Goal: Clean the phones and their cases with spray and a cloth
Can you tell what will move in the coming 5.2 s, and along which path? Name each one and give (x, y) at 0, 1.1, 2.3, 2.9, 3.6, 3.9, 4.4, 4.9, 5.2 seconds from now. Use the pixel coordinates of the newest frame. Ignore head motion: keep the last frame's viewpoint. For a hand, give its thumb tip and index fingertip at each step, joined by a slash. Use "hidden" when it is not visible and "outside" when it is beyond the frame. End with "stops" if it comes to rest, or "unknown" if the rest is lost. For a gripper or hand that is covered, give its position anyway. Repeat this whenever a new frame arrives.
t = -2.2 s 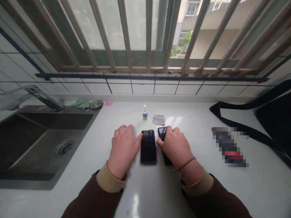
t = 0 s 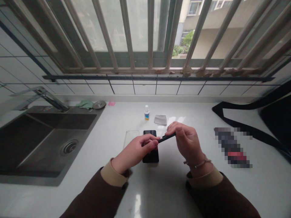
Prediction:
black smartphone with barcode sticker: (165, 138) (165, 140) (159, 138) (159, 136) (159, 130) (159, 130) (160, 131) (182, 139) (179, 148)
dark translucent phone case: (165, 138) (164, 140) (158, 138) (158, 136) (157, 129) (158, 129) (156, 131) (143, 131) (153, 137)
left hand: (158, 141)/(160, 144) (157, 142)/(157, 150) (151, 135)/(158, 147) (148, 132)/(158, 143) (155, 138)/(153, 127) (157, 140)/(154, 127) (158, 140)/(153, 125) (138, 124)/(150, 128) (154, 134)/(154, 130)
right hand: (177, 127)/(167, 136) (176, 127)/(165, 135) (179, 120)/(166, 129) (178, 116)/(164, 123) (169, 126)/(165, 116) (167, 126)/(165, 117) (167, 131)/(164, 117) (189, 120)/(174, 116) (167, 127)/(161, 126)

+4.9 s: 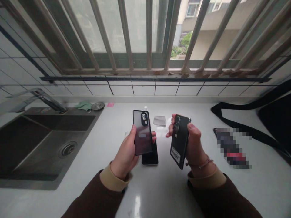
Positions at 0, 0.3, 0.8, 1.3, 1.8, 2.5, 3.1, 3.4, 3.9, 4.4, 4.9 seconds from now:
black smartphone with barcode sticker: (180, 141) (177, 151) (181, 153) (185, 152) (193, 142) (186, 144) (188, 142) stops
dark translucent phone case: (142, 133) (152, 138) (156, 142) (165, 145) (171, 148) stops
small grey cleaning cloth: (160, 121) (160, 121) (160, 121) (160, 121) (160, 121) (160, 121) (160, 121) (159, 120) (155, 118) (156, 141) (158, 146)
left hand: (136, 125)/(149, 129) (153, 135)/(153, 131) (157, 142)/(148, 125) (164, 167)/(162, 160) (174, 168)/(170, 165) (177, 173)/(172, 167) (166, 167)/(170, 170) (162, 163)/(167, 166) (155, 147)/(159, 146) (152, 138)/(158, 140) (157, 141)/(159, 145)
right hand: (187, 122)/(173, 118) (165, 129)/(160, 127) (161, 132)/(159, 131) (165, 138)/(167, 137) (180, 124)/(187, 128) (178, 129)/(187, 133) (177, 121)/(181, 120) (166, 117)/(164, 116) (162, 118)/(160, 119) (170, 139)/(168, 140) (165, 143)/(163, 142)

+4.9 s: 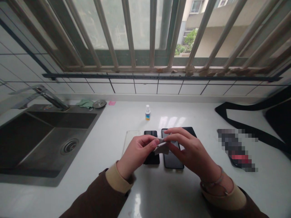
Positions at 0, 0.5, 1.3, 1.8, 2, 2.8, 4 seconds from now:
right hand: (168, 143)/(166, 142) (167, 142)/(167, 144) (167, 144)/(164, 146) (168, 140)/(166, 141) (168, 141)/(166, 142) (163, 144)/(161, 139) (165, 143)/(163, 143)

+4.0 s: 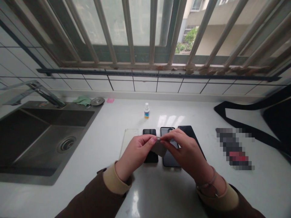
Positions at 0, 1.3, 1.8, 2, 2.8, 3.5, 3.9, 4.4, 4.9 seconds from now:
small grey cleaning cloth: (159, 147) (159, 142) (160, 138) (160, 138) (160, 142) (154, 136) (159, 139) (160, 139) (157, 136)
left hand: (158, 138)/(161, 145) (157, 135)/(159, 138) (156, 134)/(157, 137) (156, 134)/(157, 137) (159, 137)/(159, 139) (154, 134)/(148, 121) (159, 144)/(157, 123) (158, 136)/(158, 138) (156, 134)/(155, 132)
right hand: (163, 141)/(162, 142) (163, 135)/(162, 137) (164, 134)/(161, 134) (160, 140)/(159, 137) (165, 134)/(164, 138) (159, 146)/(160, 139) (160, 141)/(159, 134) (164, 138)/(164, 133) (164, 134)/(164, 133)

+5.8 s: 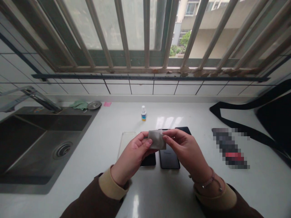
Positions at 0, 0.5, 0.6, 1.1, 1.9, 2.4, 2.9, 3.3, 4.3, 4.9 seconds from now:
left hand: (154, 138)/(156, 136) (154, 142)/(159, 139) (155, 143)/(160, 139) (155, 141)/(160, 138) (154, 139)/(158, 138) (155, 140)/(154, 143) (149, 136)/(155, 141) (149, 136)/(154, 144) (150, 135)/(154, 138) (150, 135)/(151, 140)

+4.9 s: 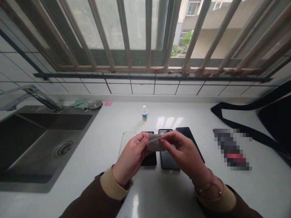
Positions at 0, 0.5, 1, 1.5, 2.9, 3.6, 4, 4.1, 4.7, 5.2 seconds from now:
small grey cleaning cloth: (156, 143) (157, 142) (157, 142) (156, 142) (154, 147) (155, 153) (156, 154) (155, 152) (154, 152) (156, 155)
left hand: (151, 135)/(152, 140) (154, 139)/(155, 138) (154, 138)/(151, 141) (154, 137)/(150, 141) (156, 141)/(156, 144) (158, 146)/(157, 150) (158, 146)/(157, 150) (158, 144)/(157, 147) (157, 143)/(157, 147) (159, 146)/(158, 150)
right hand: (162, 142)/(161, 140) (163, 139)/(162, 139) (163, 139)/(165, 138) (164, 139)/(166, 136) (160, 147)/(160, 149) stops

